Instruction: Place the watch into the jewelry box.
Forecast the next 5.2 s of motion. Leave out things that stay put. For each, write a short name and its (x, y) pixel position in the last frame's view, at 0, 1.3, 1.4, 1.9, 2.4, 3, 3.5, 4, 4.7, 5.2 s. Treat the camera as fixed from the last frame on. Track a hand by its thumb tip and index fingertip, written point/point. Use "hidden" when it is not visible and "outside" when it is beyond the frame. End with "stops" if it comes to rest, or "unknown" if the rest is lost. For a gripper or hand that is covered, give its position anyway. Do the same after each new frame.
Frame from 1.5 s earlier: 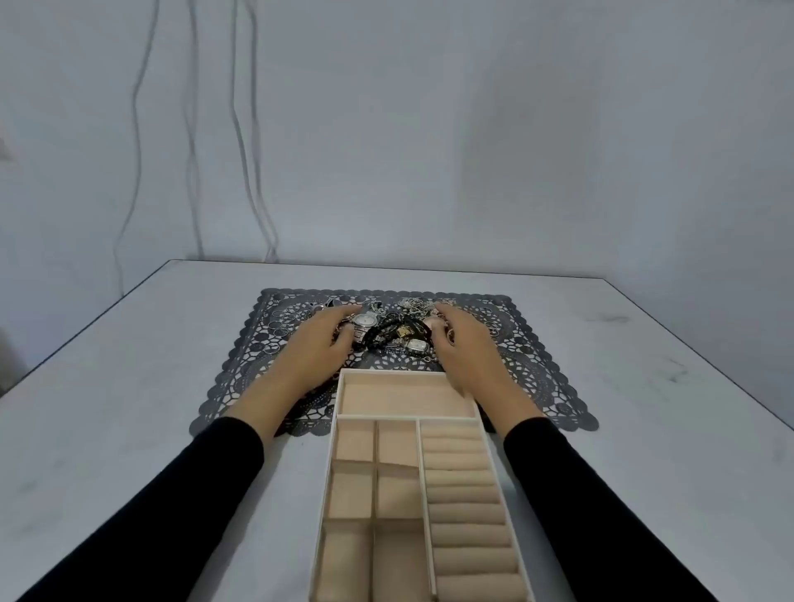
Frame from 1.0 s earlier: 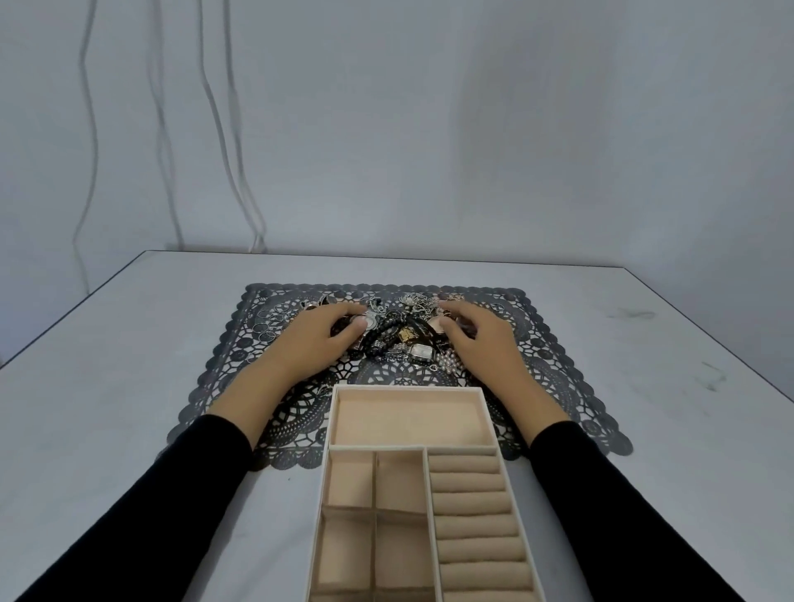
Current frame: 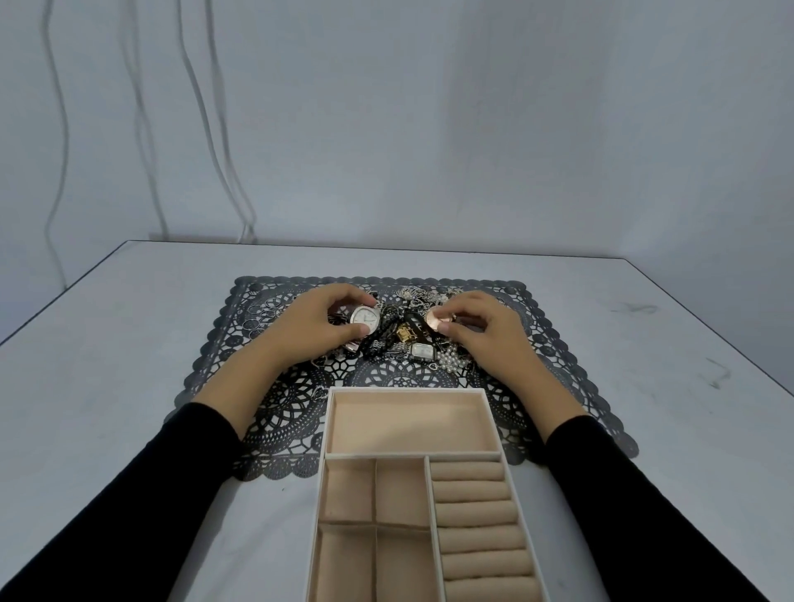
gold watch with round dial: (434, 320) (433, 298) (432, 296) (434, 283) (395, 319) (350, 384) (344, 398) (338, 412) stops
large silver watch with white dial: (365, 319) (362, 313) (363, 310) (347, 295) (311, 321) (283, 343) (290, 347) (295, 352) stops
left hand: (368, 331)/(376, 303) (365, 316)/(379, 299) (364, 313)/(378, 296) (350, 297)/(359, 273) (317, 324)/(323, 293) (287, 350)/(287, 313) (297, 351)/(296, 313) stops
right hand: (438, 326)/(433, 312) (441, 297)/(434, 289) (440, 293)/(434, 282) (438, 274)/(442, 258) (407, 309)/(402, 290) (362, 373)/(352, 352) (352, 387)/(344, 371) (347, 401)/(337, 383) (343, 398)/(335, 383) (350, 391)/(339, 375)

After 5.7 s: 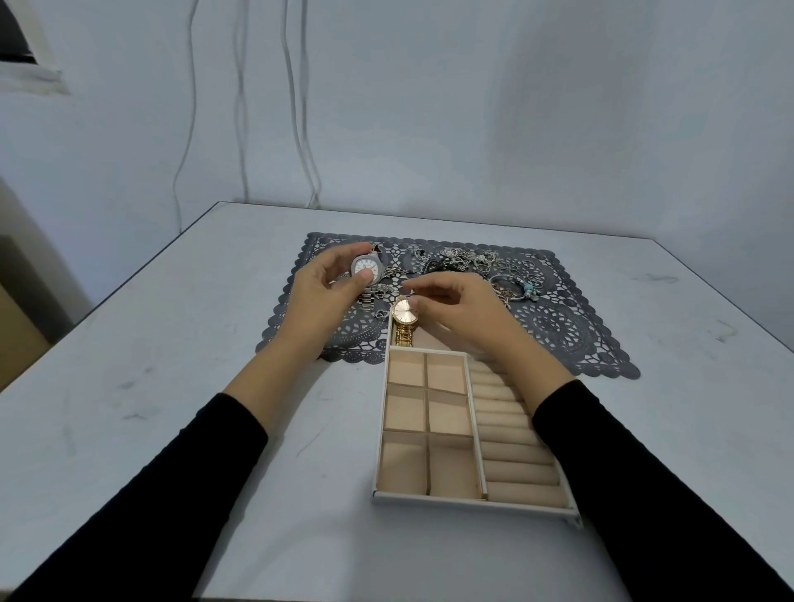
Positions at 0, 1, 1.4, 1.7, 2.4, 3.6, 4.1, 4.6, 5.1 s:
large silver watch with white dial: (366, 268) (443, 297) (449, 322) (444, 322) (435, 322) stops
left hand: (370, 271)/(371, 244) (450, 302)/(454, 275) (455, 324)/(464, 306) (451, 328)/(458, 305) (441, 317)/(447, 304) (433, 300)/(437, 289) (387, 263)/(394, 253) (387, 258)/(393, 249) (371, 252)/(378, 243)
right hand: (410, 300)/(402, 286) (536, 342)/(529, 327) (534, 342)/(527, 326) (535, 341)/(528, 327) (535, 341)/(528, 326) (537, 336)/(530, 323) (521, 289)/(513, 278) (467, 295)/(466, 285) (468, 292)/(462, 286)

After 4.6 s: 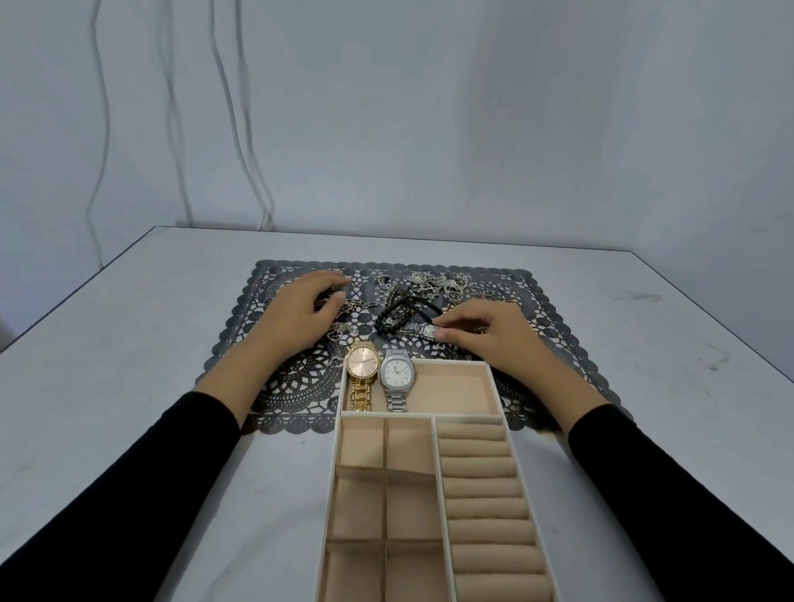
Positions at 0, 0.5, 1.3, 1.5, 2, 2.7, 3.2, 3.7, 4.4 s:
silver watch with rectangular dial: (431, 331) (430, 327) (432, 328) (432, 327) (431, 328) (433, 324) (428, 297) (435, 280) (451, 277)
small silver watch with dark dial: (328, 292) (330, 286) (336, 296) (338, 297) (350, 301) (356, 299) (353, 280) (340, 267) (333, 277)
left hand: (344, 293)/(351, 280) (325, 286)/(334, 274) (335, 297)/(340, 288) (338, 299)/(343, 292) (350, 304)/(363, 292) (356, 301)/(367, 291) (354, 278)/(367, 277) (339, 262)/(354, 255) (331, 272)/(338, 255)
right hand: (436, 334)/(434, 322) (437, 329)/(431, 321) (442, 331)/(433, 320) (441, 330)/(432, 319) (440, 332)/(430, 319) (437, 327)/(431, 313) (437, 303)/(428, 296) (442, 280)/(431, 277) (460, 273)/(452, 259)

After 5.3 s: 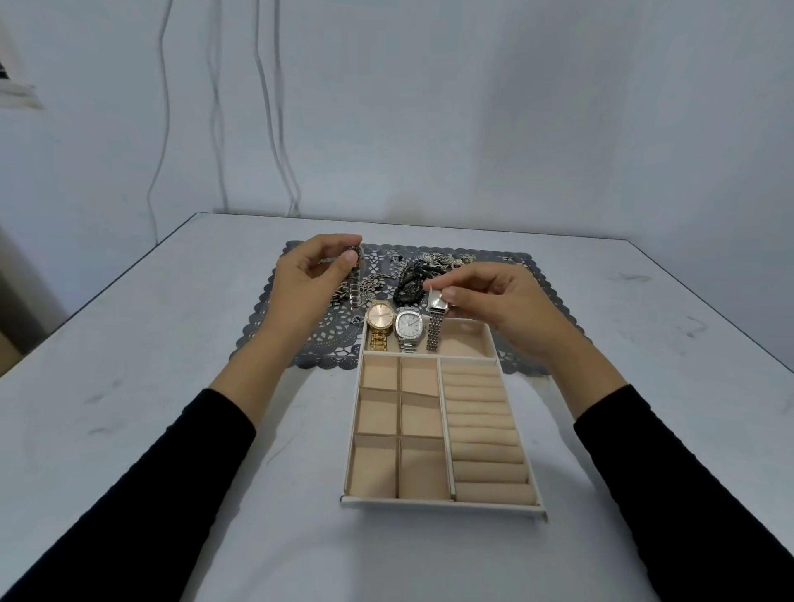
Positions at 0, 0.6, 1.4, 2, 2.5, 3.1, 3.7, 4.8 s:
silver watch with rectangular dial: (438, 302) (433, 316) (434, 323) (433, 322) (432, 324) stops
small silver watch with dark dial: (355, 256) (362, 262) (363, 266) (362, 267) (362, 267) (359, 263) (426, 271) (459, 324)
left hand: (354, 255)/(359, 237) (360, 264)/(365, 247) (362, 266)/(366, 251) (360, 268)/(364, 252) (359, 269)/(363, 252) (358, 266)/(361, 251) (424, 271)/(430, 254) (464, 325)/(473, 318)
right hand: (446, 298)/(434, 284) (439, 311)/(430, 302) (440, 319)/(431, 312) (434, 315)/(426, 303) (431, 318)/(424, 304) (442, 310)/(433, 299) (510, 336)/(505, 321) (506, 341)/(507, 319)

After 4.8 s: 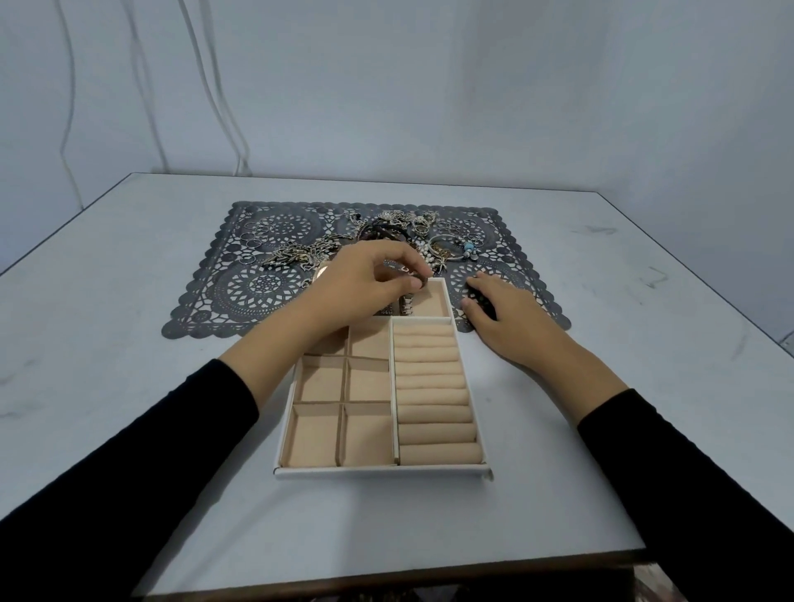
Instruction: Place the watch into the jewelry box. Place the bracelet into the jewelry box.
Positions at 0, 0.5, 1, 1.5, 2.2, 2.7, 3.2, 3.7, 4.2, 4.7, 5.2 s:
left hand: (417, 283)/(426, 275) (415, 283)/(427, 275) (411, 284)/(417, 268) (410, 289)/(413, 272) (354, 226)/(363, 222) (318, 240)/(324, 226) (335, 232)/(345, 222) (371, 214)/(383, 206) (395, 216)/(414, 215) (392, 220)/(414, 221) (398, 217)/(412, 217)
right hand: (464, 299)/(467, 276) (464, 299)/(465, 277) (464, 300)/(466, 277) (463, 299)/(467, 275) (472, 286)/(467, 279) (455, 243)/(453, 228) (424, 225)/(421, 214) (418, 228)/(406, 221) (424, 227)/(416, 224) (419, 228)/(418, 224) (426, 230)/(421, 225)

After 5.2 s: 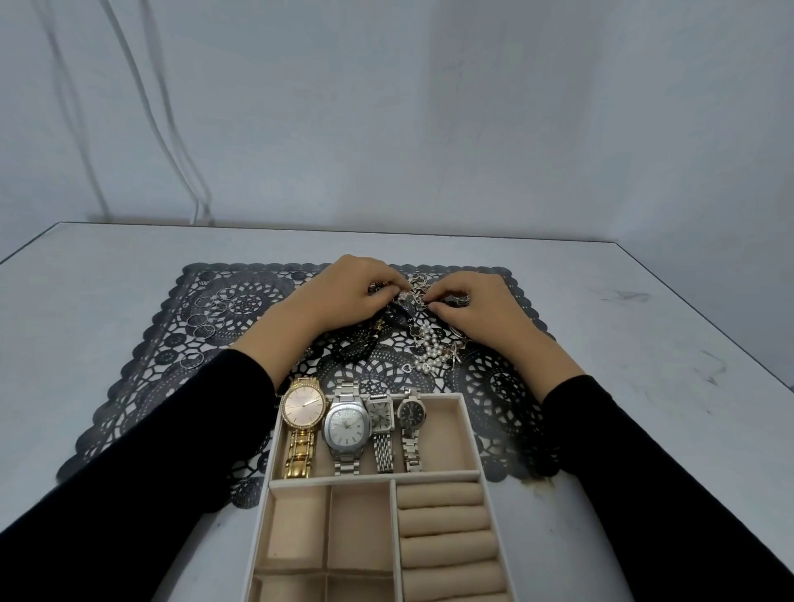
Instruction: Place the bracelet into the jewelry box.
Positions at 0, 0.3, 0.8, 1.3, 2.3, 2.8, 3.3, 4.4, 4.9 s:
small metal ring: (422, 298) (427, 297) (433, 293) (430, 282) (412, 363) (360, 472) (349, 554) (354, 570) (354, 570)
thin silver jewelry loop: (404, 294) (407, 300) (407, 301) (401, 284) (321, 344) (303, 431) (284, 436) (294, 460) (309, 487)
left hand: (395, 289)/(411, 286) (401, 297)/(413, 295) (403, 300)/(410, 298) (398, 277)/(405, 274) (317, 343)/(322, 329) (297, 427)/(306, 405) (277, 426)/(282, 411) (293, 452)/(302, 427) (306, 483)/(317, 454)
right hand: (430, 305)/(423, 298) (435, 301)/(430, 301) (441, 296)/(436, 297) (438, 277)/(435, 276) (421, 357)/(413, 341) (386, 465)/(375, 444) (374, 533)/(356, 517) (459, 401)/(441, 383) (478, 422)/(466, 404)

